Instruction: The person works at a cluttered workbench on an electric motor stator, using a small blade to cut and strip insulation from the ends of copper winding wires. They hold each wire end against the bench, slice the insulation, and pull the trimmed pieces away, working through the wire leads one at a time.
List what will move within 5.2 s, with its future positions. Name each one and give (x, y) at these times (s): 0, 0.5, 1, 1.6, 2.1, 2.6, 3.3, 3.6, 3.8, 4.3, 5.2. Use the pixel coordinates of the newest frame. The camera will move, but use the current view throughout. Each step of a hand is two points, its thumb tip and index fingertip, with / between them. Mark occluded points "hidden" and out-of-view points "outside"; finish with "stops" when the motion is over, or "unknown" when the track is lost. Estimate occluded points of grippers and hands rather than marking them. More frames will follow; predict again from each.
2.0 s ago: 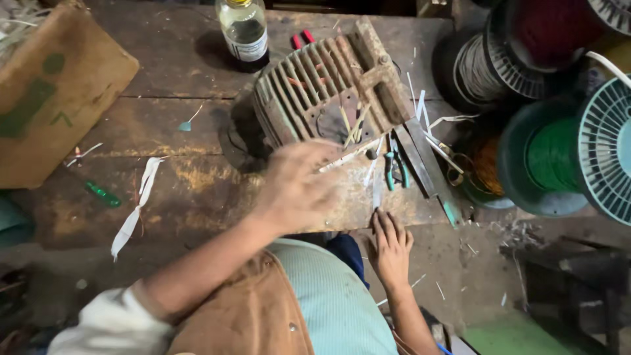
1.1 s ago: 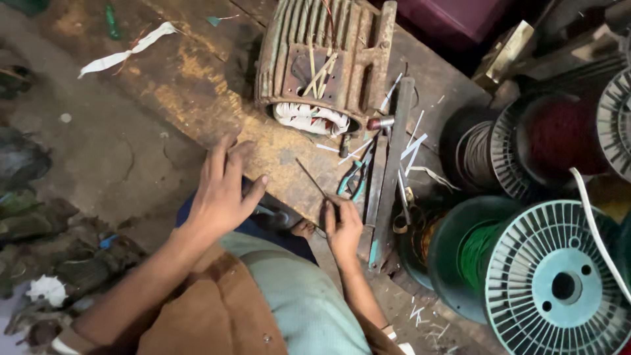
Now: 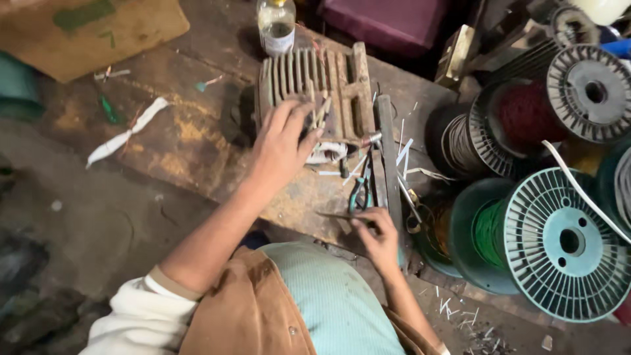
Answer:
small dark knife blade: (347, 218) (344, 224) (326, 191) (363, 200) (377, 178) (336, 204) (311, 199) (345, 200) (336, 198) (334, 192) (361, 197)
copper wire lead with cream sleeve: (321, 114) (287, 126) (302, 125) (335, 153) (333, 157) (318, 166) (312, 164) (317, 165) (311, 166) (314, 162) (318, 161)
left hand: (317, 134)/(311, 108) (270, 126)/(268, 119) (297, 133)/(303, 109) (322, 158)/(327, 150) (313, 164)/(320, 155) (304, 164)/(316, 158) (301, 164)/(316, 161) (299, 164)/(314, 155) (303, 164)/(313, 158) (309, 169)/(311, 155) (304, 152)/(305, 148)
right hand: (355, 220)/(358, 215) (348, 216)/(349, 211) (318, 192)/(320, 177) (339, 196)/(351, 179) (350, 172)/(350, 168) (323, 182)/(327, 176) (321, 179)/(318, 172) (328, 180)/(329, 176) (323, 181)/(325, 175) (322, 174)/(324, 167) (335, 182)/(337, 179)

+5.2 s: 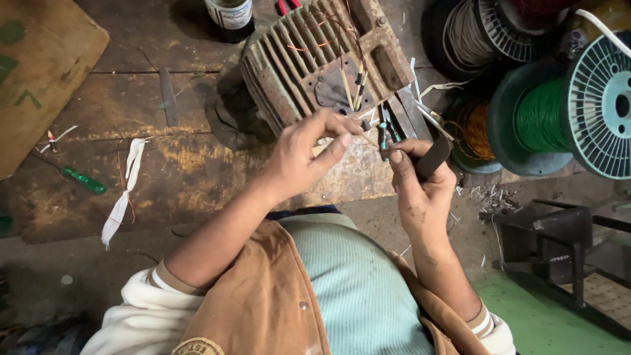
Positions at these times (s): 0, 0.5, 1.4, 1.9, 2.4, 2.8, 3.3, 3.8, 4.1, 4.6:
small dark knife blade: (432, 160) (420, 172) (391, 159) (384, 147) (443, 164) (383, 141) (395, 175) (407, 174) (405, 167) (431, 172)
copper wire lead with cream sleeve: (370, 141) (371, 135) (360, 133) (360, 132) (362, 136) (360, 134) (362, 132) (362, 135) stops
left hand: (350, 139)/(347, 132) (355, 133)/(360, 118) (339, 116)/(342, 114) (337, 124)/(340, 113) (335, 126)/(337, 117) (339, 119)/(343, 115) (337, 124)/(340, 115) (341, 127)/(344, 121) (349, 126)/(348, 124) (340, 128)/(339, 124)
right hand: (394, 155)/(394, 149) (409, 187)/(418, 161) (383, 173)/(391, 149) (375, 156)/(378, 121) (450, 172)/(452, 142) (364, 145)/(374, 115) (383, 191)/(387, 152) (402, 176)/(409, 150) (404, 188)/(401, 157) (425, 184)/(427, 156)

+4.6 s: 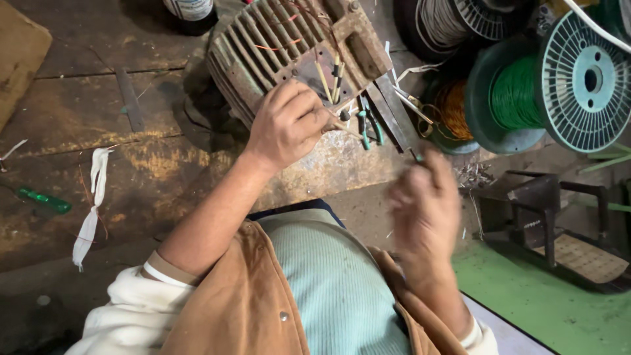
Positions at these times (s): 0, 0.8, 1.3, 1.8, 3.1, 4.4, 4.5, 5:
small dark knife blade: (416, 163) (427, 177) (354, 141) (345, 109) (387, 110) (484, 100) (430, 147) (436, 107)
copper wire lead with cream sleeve: (347, 129) (343, 121) (337, 116) (322, 109) (332, 107) (349, 102) (349, 102) (344, 103)
left hand: (320, 122)/(319, 118) (315, 118)/(317, 107) (310, 111)/(315, 104) (311, 109)/(316, 99) (313, 101)/(325, 99) (332, 109)/(320, 106) stops
right hand: (411, 176)/(411, 145) (421, 192)/(414, 158) (373, 137)/(362, 123) (348, 109)/(339, 90) (395, 114)/(384, 88) (458, 130)/(446, 106) (434, 156)/(411, 123) (429, 122)/(426, 92)

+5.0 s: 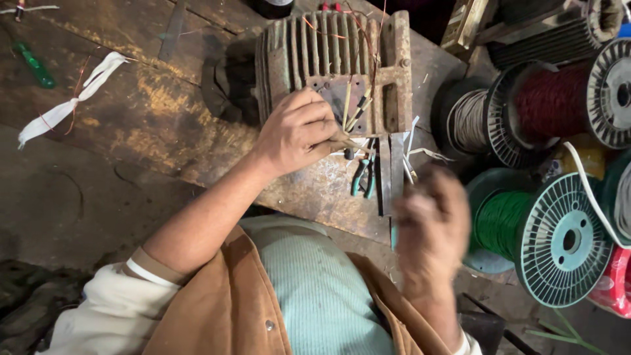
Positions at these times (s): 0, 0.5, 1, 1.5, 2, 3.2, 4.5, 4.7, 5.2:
small dark knife blade: (432, 192) (371, 159) (385, 150) (458, 194) (379, 156) (377, 198) (314, 186) (346, 175) (373, 190)
copper wire lead with cream sleeve: (356, 146) (353, 141) (353, 141) (358, 142) (351, 140) (354, 153) (318, 156) (324, 164) (324, 164)
left hand: (345, 146)/(335, 135) (336, 143)/(332, 132) (338, 140)/(333, 127) (340, 140)/(336, 126) (342, 141)/(340, 129) (345, 157)/(344, 139) (285, 201)/(289, 184) (290, 208)/(294, 204) (292, 196)/(294, 192)
right hand: (420, 201)/(429, 175) (368, 174)/(370, 145) (376, 163)/(389, 130) (450, 208)/(461, 164) (372, 169)/(373, 146) (373, 213)/(375, 181) (312, 196)/(322, 197) (340, 183)/(346, 179) (346, 194)/(344, 189)

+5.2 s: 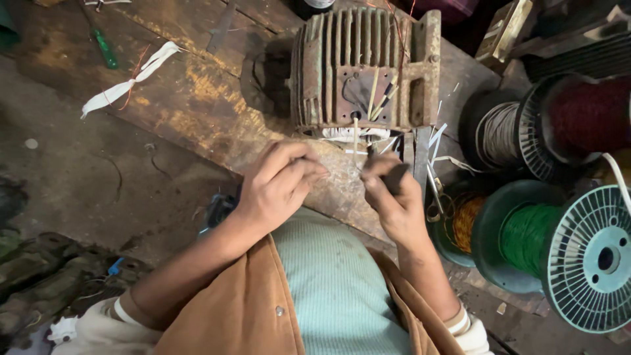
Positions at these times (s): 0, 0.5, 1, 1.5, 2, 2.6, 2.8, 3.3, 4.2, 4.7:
small dark knife blade: (394, 177) (398, 172) (388, 190) (374, 158) (390, 197) (432, 223) (402, 180) (494, 230) (395, 218) (463, 242)
copper wire lead with cream sleeve: (356, 138) (365, 140) (370, 151) (359, 140) (366, 149) (374, 145) (371, 146) (382, 148) (381, 149) (369, 148)
left hand: (315, 173)/(318, 168) (356, 150)/(359, 138) (357, 135)/(363, 136) (351, 134)/(364, 131) (357, 130)/(366, 133) (353, 138)/(362, 137) (353, 140)/(364, 139) (356, 142)/(365, 139) (357, 148)/(366, 146) (351, 143)/(359, 144)
right hand: (367, 180)/(366, 175) (382, 198)/(403, 157) (382, 197)/(390, 175) (370, 166)/(370, 142) (392, 209)/(387, 183) (425, 225)/(428, 194) (404, 184)/(399, 153) (465, 234)/(470, 205) (404, 224)/(409, 196) (438, 233)/(448, 215)

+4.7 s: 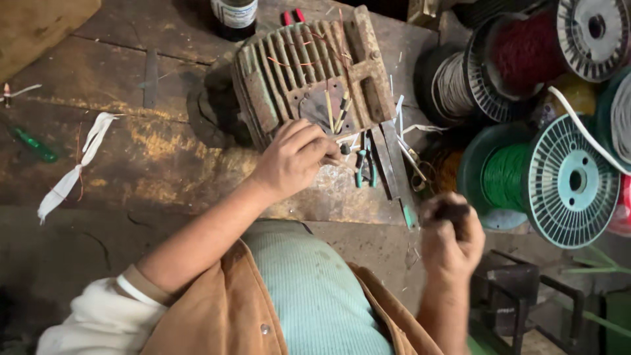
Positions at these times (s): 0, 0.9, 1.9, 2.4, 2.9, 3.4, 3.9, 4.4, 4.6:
small dark knife blade: (451, 212) (384, 175) (353, 180) (358, 172) (388, 195) (365, 179) (419, 202) (355, 175) (355, 181)
left hand: (321, 155)/(329, 155) (315, 149)/(325, 148) (322, 148)/(328, 148) (315, 150)/(326, 147) (324, 155)/(328, 155) (328, 166)/(334, 159) stops
right hand: (427, 211)/(430, 190) (375, 179)/(379, 153) (354, 186)/(352, 167) (351, 184)/(359, 156) (390, 209)/(387, 185) (366, 183)/(368, 159) (416, 200)/(427, 177) (362, 181)/(346, 165) (360, 192)/(347, 178)

